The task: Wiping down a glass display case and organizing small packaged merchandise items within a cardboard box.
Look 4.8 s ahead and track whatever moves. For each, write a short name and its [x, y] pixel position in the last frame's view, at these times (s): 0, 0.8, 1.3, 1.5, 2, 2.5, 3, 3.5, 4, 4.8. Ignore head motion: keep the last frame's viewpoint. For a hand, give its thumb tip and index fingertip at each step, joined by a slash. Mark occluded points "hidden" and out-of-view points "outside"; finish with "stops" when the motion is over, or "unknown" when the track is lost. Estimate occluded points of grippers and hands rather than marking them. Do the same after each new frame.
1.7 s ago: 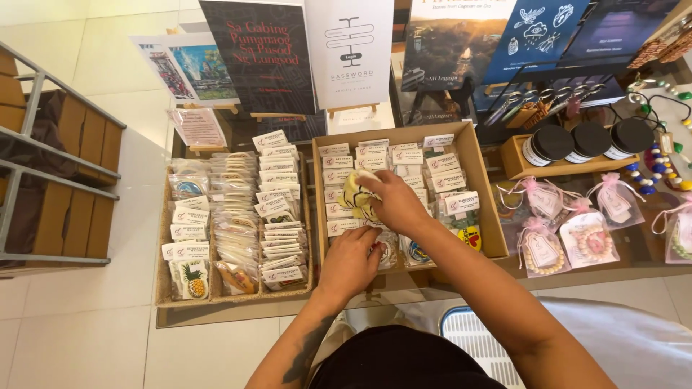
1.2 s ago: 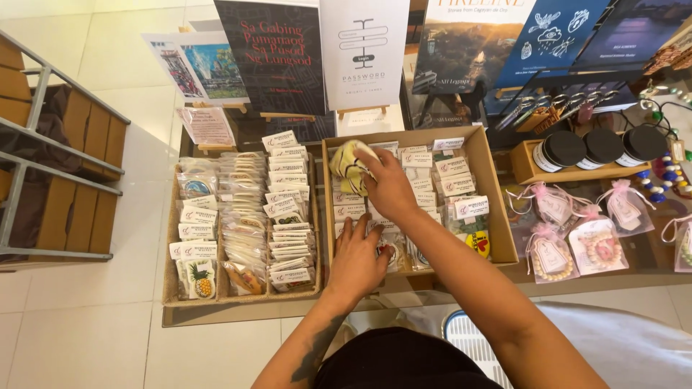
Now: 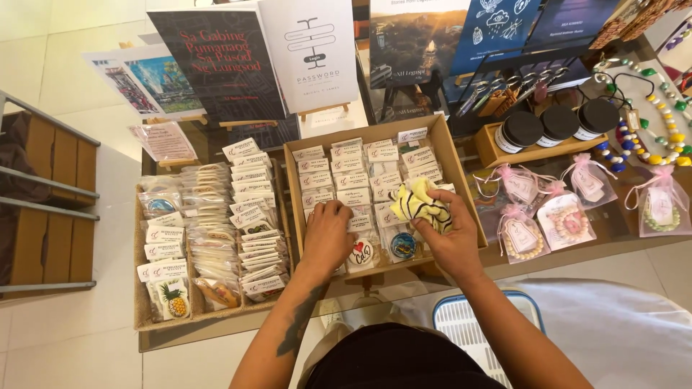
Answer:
yellow striped cloth: [419, 204] [416, 204] [374, 210] [386, 200] [416, 202] [413, 203] [412, 204] [412, 204] [412, 205] [379, 191]
packaged white I love CdO souvenir: [362, 247] [369, 233] [364, 233] [364, 228] [364, 239] [364, 245] [358, 249] stops
clear packet with small pink item: hidden hidden hidden hidden hidden hidden [359, 197] [357, 193] [354, 200] [356, 211]
left hand: [352, 237]/[349, 216] [367, 235]/[363, 206] [357, 218]/[359, 206] [359, 217]/[357, 202] [355, 235]/[360, 212] [360, 224]/[359, 214] [343, 208]/[345, 189] [349, 208]/[350, 196] [351, 204]/[345, 172] [352, 204]/[352, 192]
right hand: [415, 221]/[428, 194] [411, 218]/[422, 194] [378, 232]/[371, 208] [387, 219]/[386, 193] [416, 216]/[424, 191] [413, 216]/[421, 192] [411, 218]/[418, 193] [411, 218]/[418, 193] [410, 219]/[418, 194] [385, 209]/[380, 184]

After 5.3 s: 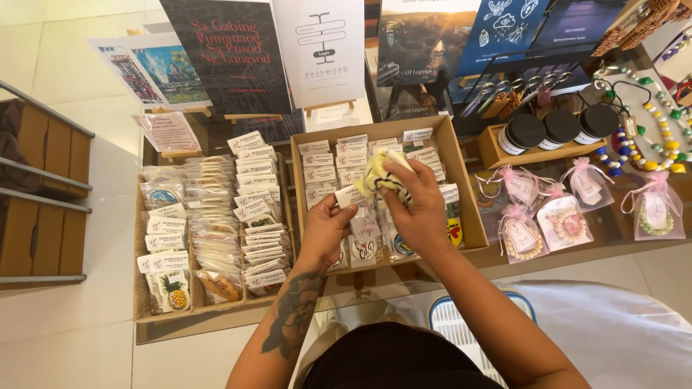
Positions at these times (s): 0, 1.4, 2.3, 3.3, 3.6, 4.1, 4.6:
yellow striped cloth: [384, 176] [372, 206] [373, 188] [371, 209] [378, 215] [381, 216] [384, 208]
clear packet with small pink item: [359, 211] [358, 195] [370, 222] [355, 198] stops
right hand: [386, 190]/[388, 163] [377, 232]/[367, 210] [382, 202]/[378, 176] [376, 234]/[371, 209] [385, 233]/[384, 204] [385, 231]/[387, 193] [393, 226]/[391, 190]

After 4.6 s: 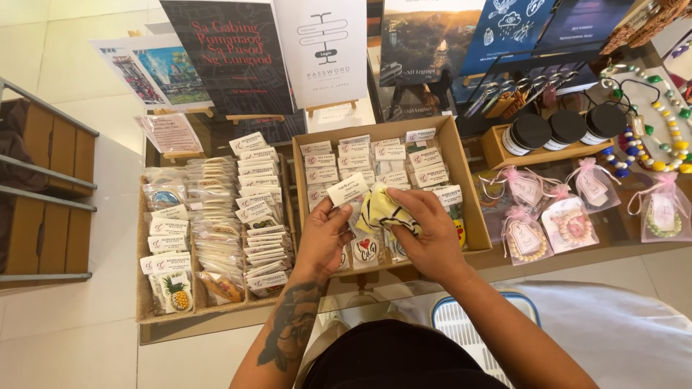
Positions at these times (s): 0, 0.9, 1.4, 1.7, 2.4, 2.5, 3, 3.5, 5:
yellow striped cloth: [385, 210] [390, 204] [382, 218] [376, 204] [410, 183] [410, 183] [411, 187] [415, 196] [550, 186]
clear packet with small pink item: [353, 199] [354, 202] [361, 199] [372, 230] [377, 201] [377, 203] [377, 202] [379, 197] [512, 178]
left hand: [348, 205]/[353, 194] [350, 207]/[356, 196] [356, 207]/[360, 193] [366, 216]/[369, 198] [369, 202]/[373, 188] [368, 205]/[373, 192] [365, 212]/[367, 203] [369, 209]/[367, 193] [420, 212]/[422, 197]
right hand: [394, 227]/[392, 192] [399, 220]/[398, 184] [393, 238]/[380, 205] [386, 222]/[374, 188] [394, 204]/[396, 198] [395, 204]/[395, 198] [394, 207]/[397, 198] [401, 216]/[403, 208] [530, 201]/[532, 194]

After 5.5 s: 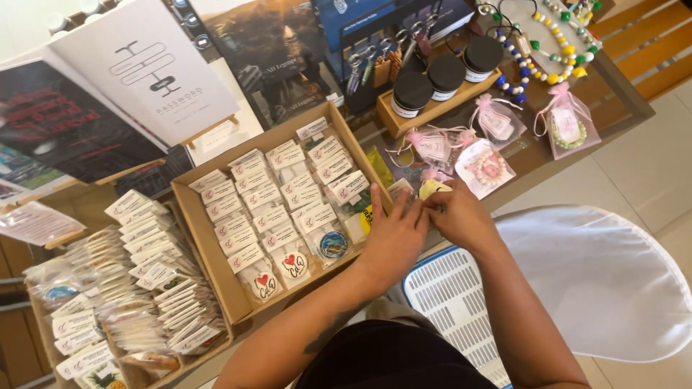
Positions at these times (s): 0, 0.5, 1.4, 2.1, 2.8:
yellow striped cloth: [435, 191] [461, 182] [359, 202] [356, 196] [460, 172]
clear packet with small pink item: [403, 194] [413, 201] hidden hidden [408, 212]
packaged round blue souvenir: [306, 200] [306, 200] [308, 206] [313, 219] [425, 181]
left hand: [415, 231]/[420, 209] [419, 238]/[418, 212] [309, 231]/[303, 216] [304, 223]/[289, 186] [390, 202]/[388, 175]
right hand: [429, 212]/[428, 203] [451, 194]/[452, 185] [357, 207]/[365, 175] [350, 223]/[342, 205] [444, 195]/[447, 188]

